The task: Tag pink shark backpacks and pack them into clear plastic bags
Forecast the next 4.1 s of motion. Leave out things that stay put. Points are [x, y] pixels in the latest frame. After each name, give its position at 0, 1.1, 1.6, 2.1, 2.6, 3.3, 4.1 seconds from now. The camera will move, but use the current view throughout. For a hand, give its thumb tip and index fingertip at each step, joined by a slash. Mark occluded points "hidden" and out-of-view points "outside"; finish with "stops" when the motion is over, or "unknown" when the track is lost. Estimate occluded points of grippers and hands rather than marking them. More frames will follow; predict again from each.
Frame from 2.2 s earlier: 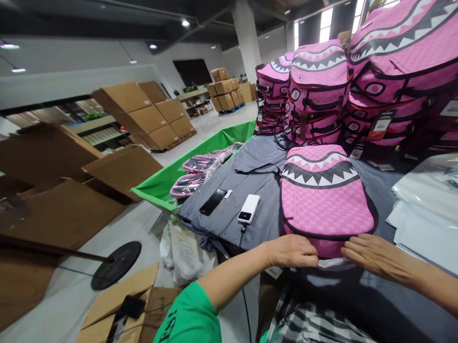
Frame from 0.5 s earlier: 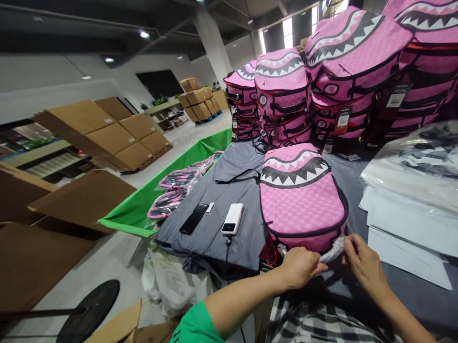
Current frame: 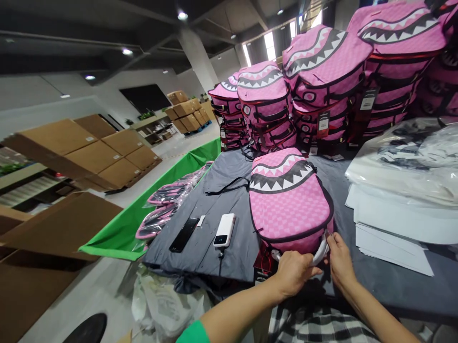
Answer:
pink shark backpack: [289, 203] [294, 198] [294, 199] [287, 195] [289, 194] [294, 197] [296, 196]
white wrapping paper: [319, 252] [317, 245] [334, 243] [336, 238] stops
piece of clear tape: hidden hidden hidden outside outside [329, 251] [327, 256]
left hand: [320, 274]/[309, 267] [326, 250]/[323, 252] [330, 254]/[325, 265] [321, 250]/[323, 253] [324, 252]/[326, 258] [329, 253]/[325, 260] [324, 253]/[325, 240]
right hand: [327, 231]/[326, 242] [324, 248]/[311, 242] [367, 262]/[364, 243] outside outside [330, 255]/[328, 261] [332, 259]/[327, 262]

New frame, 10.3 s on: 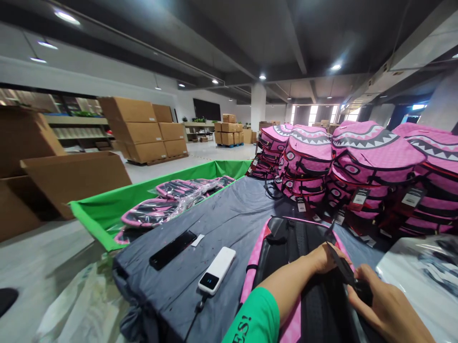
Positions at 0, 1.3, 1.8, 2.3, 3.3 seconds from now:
pink shark backpack: [308, 281] [304, 277] [301, 267] [302, 289] [306, 293]
left hand: [346, 263]/[349, 269] [310, 308]/[294, 330] [277, 213]/[273, 216] [286, 245]/[286, 235] [319, 271]/[306, 246]
right hand: [346, 283]/[353, 283] [304, 229]/[305, 219] [308, 233]/[307, 222] [311, 254]/[312, 242] [317, 240]/[310, 230]

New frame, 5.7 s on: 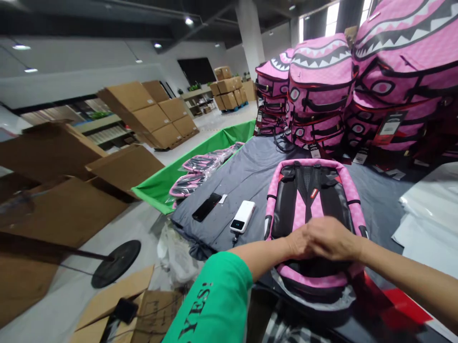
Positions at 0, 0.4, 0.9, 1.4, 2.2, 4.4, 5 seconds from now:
pink shark backpack: [313, 224] [312, 225] [308, 219] [308, 221] [305, 223] [299, 234] [299, 234]
white wrapping paper: hidden hidden hidden hidden [436, 307] [361, 326] [335, 292]
red and black hang tags: [390, 307] [390, 307] [390, 307] [358, 296] [342, 334] outside outside
right hand: [307, 236]/[301, 233] [309, 261]/[308, 265] [359, 267]/[347, 250] [361, 307]/[352, 302] [436, 313]/[443, 314] [351, 321]/[367, 331] [327, 294]/[335, 293]

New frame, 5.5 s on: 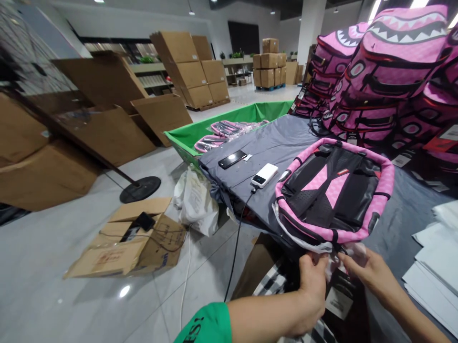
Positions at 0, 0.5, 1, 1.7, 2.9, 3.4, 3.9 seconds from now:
white wrapping paper: [345, 255] [334, 261] [333, 250] [329, 254] [345, 262] [392, 314] [391, 316]
left hand: [328, 252]/[322, 254] [332, 248]/[325, 246] [327, 251]/[320, 256] [328, 252]/[323, 255] [337, 247]/[348, 248] [346, 256]/[340, 262] [347, 258]/[339, 262]
right hand: [337, 253]/[342, 259] [345, 249]/[343, 245] [334, 271]/[326, 257] [337, 249]/[335, 255] [337, 244]/[340, 256] outside unknown

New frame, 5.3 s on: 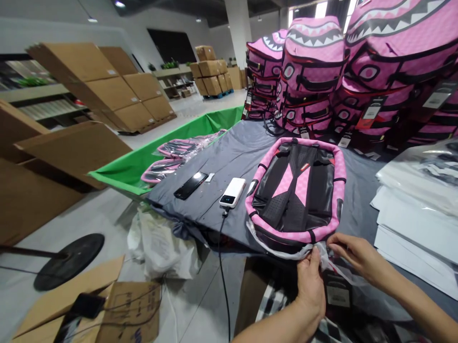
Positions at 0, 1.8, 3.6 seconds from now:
pink shark backpack: [297, 193] [317, 215] [307, 199]
left hand: [317, 245]/[324, 245] [323, 199]/[326, 186] [323, 202]/[326, 185]
right hand: [326, 244]/[330, 253] [392, 216]/[402, 225] unknown

